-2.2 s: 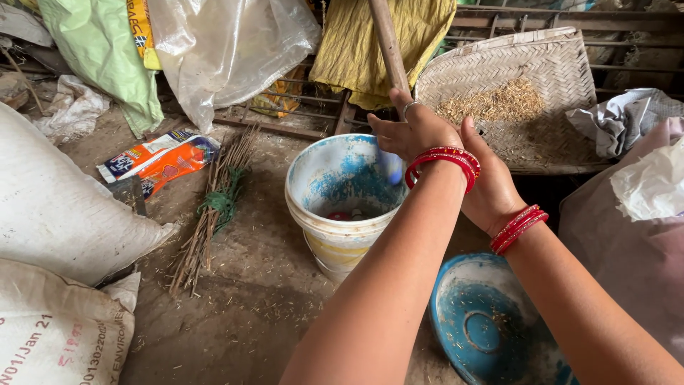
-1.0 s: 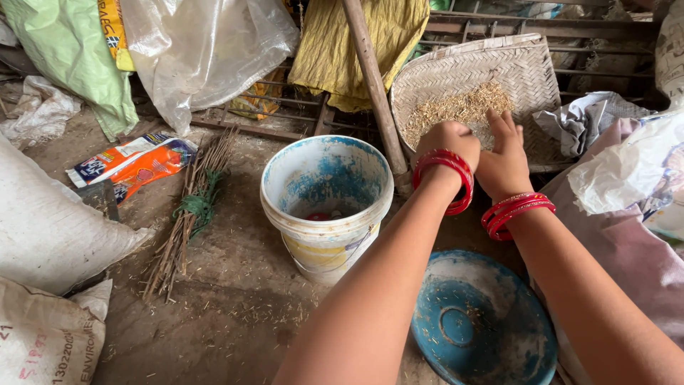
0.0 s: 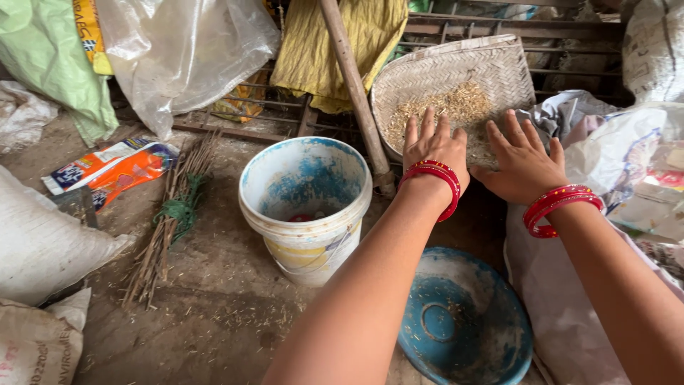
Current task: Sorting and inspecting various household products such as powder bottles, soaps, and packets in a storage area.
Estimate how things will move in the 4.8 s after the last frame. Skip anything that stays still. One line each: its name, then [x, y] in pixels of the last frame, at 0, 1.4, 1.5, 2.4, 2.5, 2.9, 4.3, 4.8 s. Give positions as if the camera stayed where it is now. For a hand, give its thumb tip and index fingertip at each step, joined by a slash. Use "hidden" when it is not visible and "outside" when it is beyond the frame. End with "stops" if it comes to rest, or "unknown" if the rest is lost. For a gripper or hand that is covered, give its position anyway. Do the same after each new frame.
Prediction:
left hand: [459, 165]/[459, 125] [534, 153]/[532, 140] [542, 156]/[542, 145] [573, 142]/[584, 105] [588, 152]/[593, 107] [626, 151]/[642, 116] outside outside
right hand: [472, 171]/[490, 121] [550, 162]/[552, 108] [558, 163]/[555, 109] [605, 152]/[599, 103] [614, 155]/[604, 106] [670, 169]/[657, 112] outside outside

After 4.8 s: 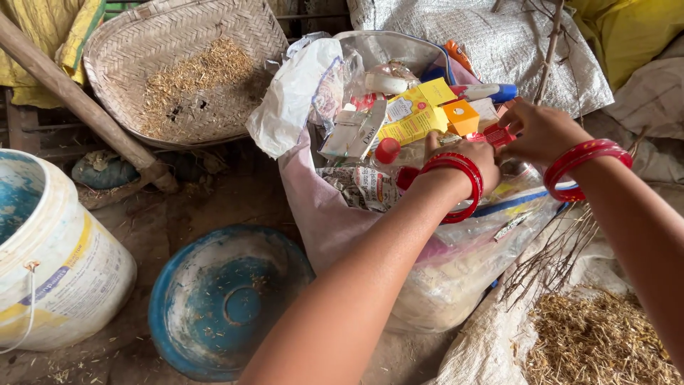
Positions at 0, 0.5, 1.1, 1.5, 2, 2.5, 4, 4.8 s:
small bottle with white cap: [512, 167] [500, 158] [498, 108] [462, 59] [409, 12] outside outside outside
left hand: [491, 165]/[485, 161] [482, 181]/[472, 173] [487, 162]/[469, 120] [450, 105]/[437, 76] [413, 53]/[396, 35] [356, 3]/[316, 1] outside outside
right hand: [497, 160]/[507, 122] [486, 174]/[489, 156] [494, 102]/[502, 89] [458, 49]/[472, 31] [422, 14]/[406, 23] outside [127, 4]/outside [24, 6]/outside

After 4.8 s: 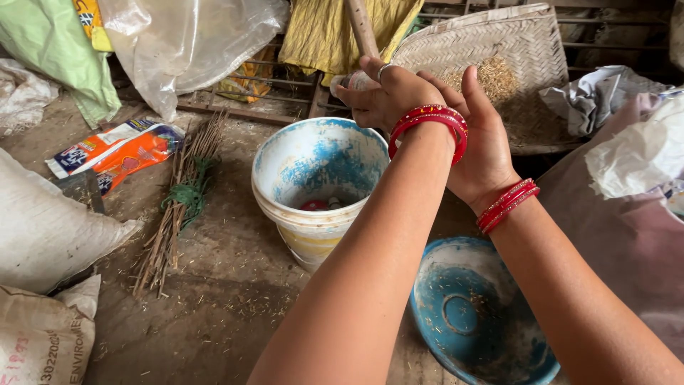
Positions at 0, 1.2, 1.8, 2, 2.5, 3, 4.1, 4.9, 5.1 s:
small bottle with white cap: [355, 86] [349, 188] hidden hidden hidden hidden hidden hidden hidden
left hand: [356, 55]/[336, 86] [439, 53]/[376, 72] [633, 26]/[575, 37] outside outside outside outside outside outside
right hand: [478, 68]/[414, 72] [495, 77]/[473, 37] [683, 27]/outside outside outside outside outside outside outside

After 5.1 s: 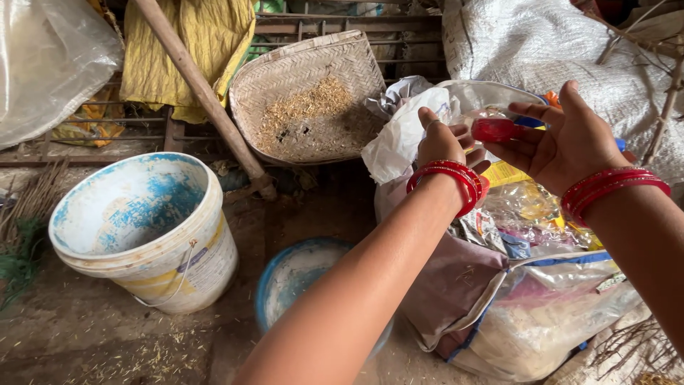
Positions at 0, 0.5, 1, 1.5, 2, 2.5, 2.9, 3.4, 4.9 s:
small red bottle: [493, 130] [459, 133] [442, 137] [408, 152] [376, 191] [354, 219] [348, 234] [350, 251] [339, 290]
left hand: [421, 113]/[467, 130] [398, 112]/[453, 134] [419, 138]/[429, 145] [396, 153]/[402, 153] [365, 192]/[367, 190] [344, 221]/[345, 218] [339, 241]/[337, 239] [338, 262]/[340, 259] [332, 246]/[333, 252]
right hand: [574, 81]/[510, 110] [550, 89]/[490, 115] [481, 120]/[475, 121] [430, 152]/[420, 147] [385, 195]/[378, 187] [356, 226]/[351, 212] [349, 241]/[345, 229] [346, 264]/[343, 250] [331, 264]/[330, 251]

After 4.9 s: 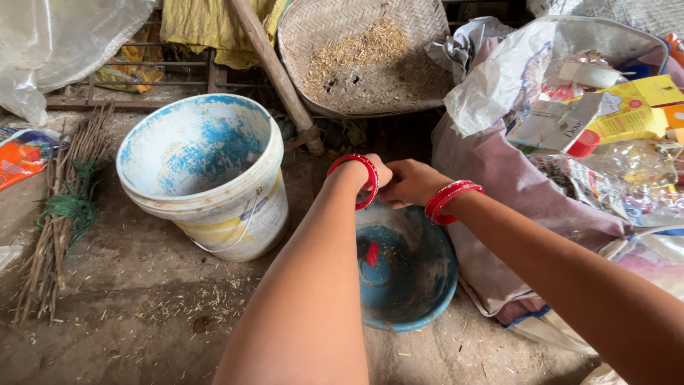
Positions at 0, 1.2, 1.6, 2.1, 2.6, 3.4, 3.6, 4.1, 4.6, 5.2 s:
thin black bangle: hidden hidden hidden hidden hidden hidden hidden [601, 71] [575, 84] [539, 85]
left hand: [376, 181]/[374, 190] [352, 167]/[353, 160] [357, 164]/[358, 152] [425, 130]/[426, 121] [520, 96]/[524, 81] [568, 149]/[572, 137] [563, 146]/[570, 134] [597, 56]/[594, 73] [556, 81]/[546, 99] [508, 90]/[512, 105]
right hand: [376, 196]/[373, 185] [480, 104]/[478, 91] [492, 95]/[486, 83] [530, 93]/[521, 86] [527, 93]/[547, 65] [551, 170]/[549, 161] [571, 169]/[564, 164] [629, 69]/[620, 69] [619, 59]/[606, 71] [585, 73]/[563, 87]

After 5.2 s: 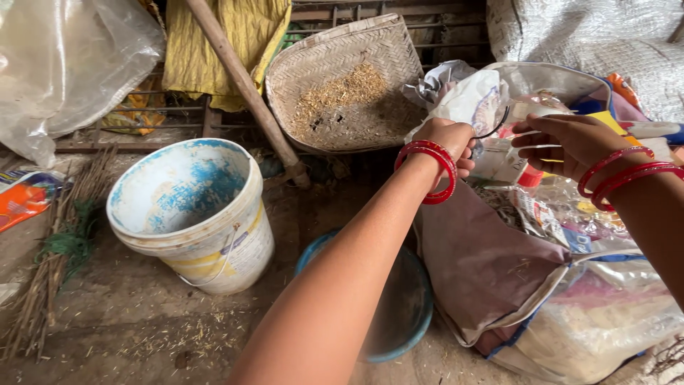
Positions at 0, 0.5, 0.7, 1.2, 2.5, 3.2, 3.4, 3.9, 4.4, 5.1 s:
thin black bangle: [492, 127] [450, 138] [444, 141] [417, 154] [407, 191] hidden hidden hidden hidden hidden
white tube with blue cap: [654, 130] [654, 130] [654, 130] [654, 130] [654, 130] [654, 130] [654, 130] [654, 130] [654, 130] outside
left hand: [465, 132]/[470, 145] [430, 136]/[429, 151] [423, 139]/[421, 153] [404, 148]/[408, 164] [395, 186]/[394, 197] [451, 132]/[440, 131] [485, 123]/[478, 119] [550, 142]/[536, 124] [629, 148]/[613, 129] [674, 140]/[661, 115]
right hand: [532, 116]/[517, 128] [502, 131]/[488, 143] [485, 135]/[472, 148] [433, 143]/[424, 151] [411, 192]/[411, 193] [462, 149]/[456, 140] [497, 140]/[493, 128] [568, 134]/[569, 125] [621, 144]/[621, 131] outside

